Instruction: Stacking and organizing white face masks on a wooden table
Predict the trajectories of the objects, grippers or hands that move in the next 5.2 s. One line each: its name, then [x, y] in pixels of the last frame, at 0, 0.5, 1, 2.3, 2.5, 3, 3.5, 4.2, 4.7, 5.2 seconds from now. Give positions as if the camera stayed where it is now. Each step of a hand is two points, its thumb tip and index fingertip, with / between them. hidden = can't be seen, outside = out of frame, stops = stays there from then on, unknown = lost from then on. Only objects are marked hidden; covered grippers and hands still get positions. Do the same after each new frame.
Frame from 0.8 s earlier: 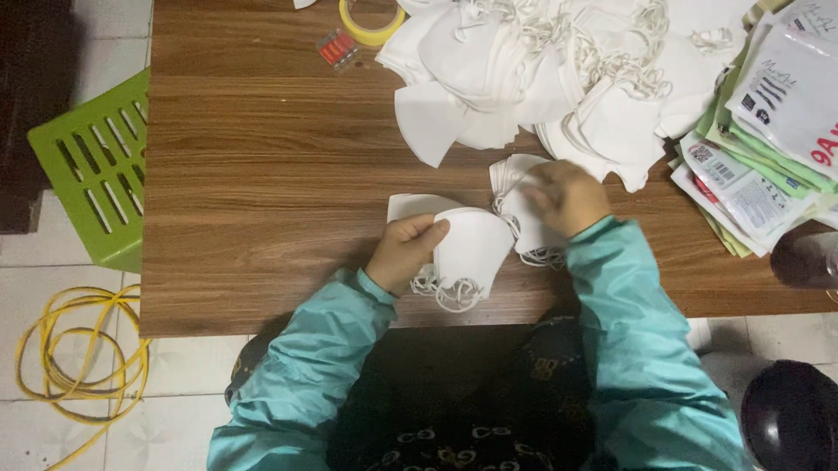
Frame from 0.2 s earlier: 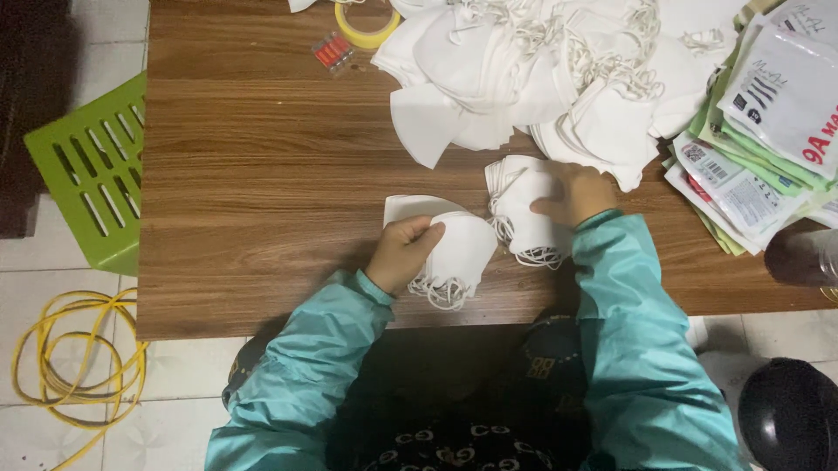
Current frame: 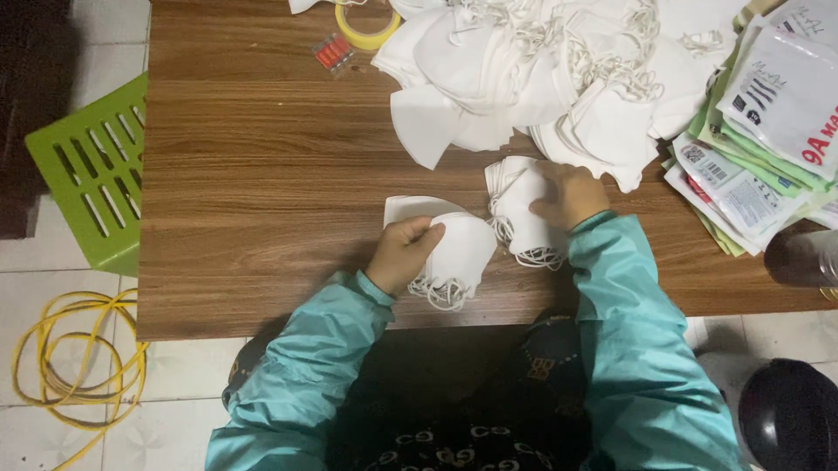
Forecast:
white folded face mask: [534, 212] [532, 205] [483, 262] [462, 255] [462, 252] hidden hidden hidden hidden hidden
white folded face mask: hidden hidden [554, 200] [540, 215] [543, 209] [493, 248] [459, 247] [461, 243] [455, 237] hidden
white folded face mask: hidden hidden hidden hidden hidden [543, 201] [543, 201] [543, 201] [535, 199] [482, 258]
left hand: [441, 229]/[446, 233] [438, 226]/[446, 227] [444, 230]/[454, 228] [433, 240]/[434, 197] [436, 236]/[452, 224] [449, 228]/[449, 221] [440, 231]/[443, 233] [435, 228]/[439, 221] [422, 215]/[433, 209] [441, 223]/[454, 220]
right hand: [535, 207]/[536, 164] [540, 178]/[542, 167] [468, 237]/[469, 226] [549, 184]/[551, 172] [552, 173]/[556, 167] [484, 211]/[485, 199] [500, 195]/[504, 183] [531, 205]/[543, 178] [560, 160]/[568, 149] [474, 224]/[475, 210]

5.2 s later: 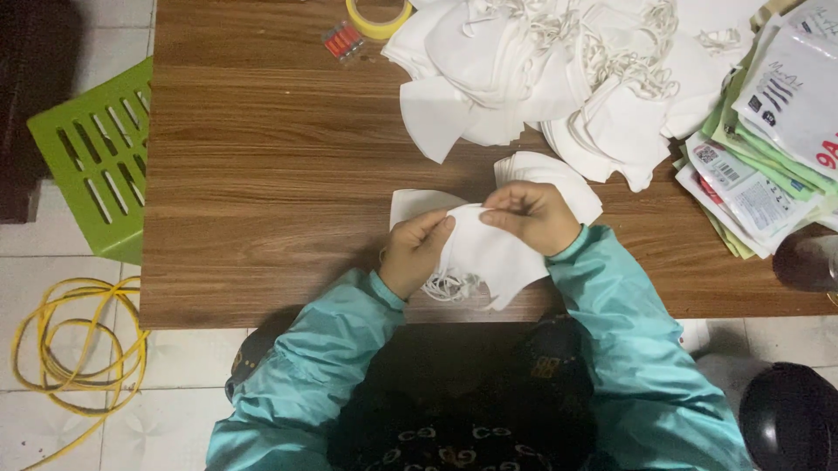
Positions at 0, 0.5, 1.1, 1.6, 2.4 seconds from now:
white folded face mask: [495, 254] [492, 262] [479, 248] [475, 247] [471, 244]
white folded face mask: [563, 195] [563, 195] [563, 195] [563, 195] [542, 202]
right hand: [483, 219]/[484, 205] [476, 224]/[476, 211] [531, 203]/[548, 164] [530, 205]/[547, 172] [548, 181]/[547, 159]

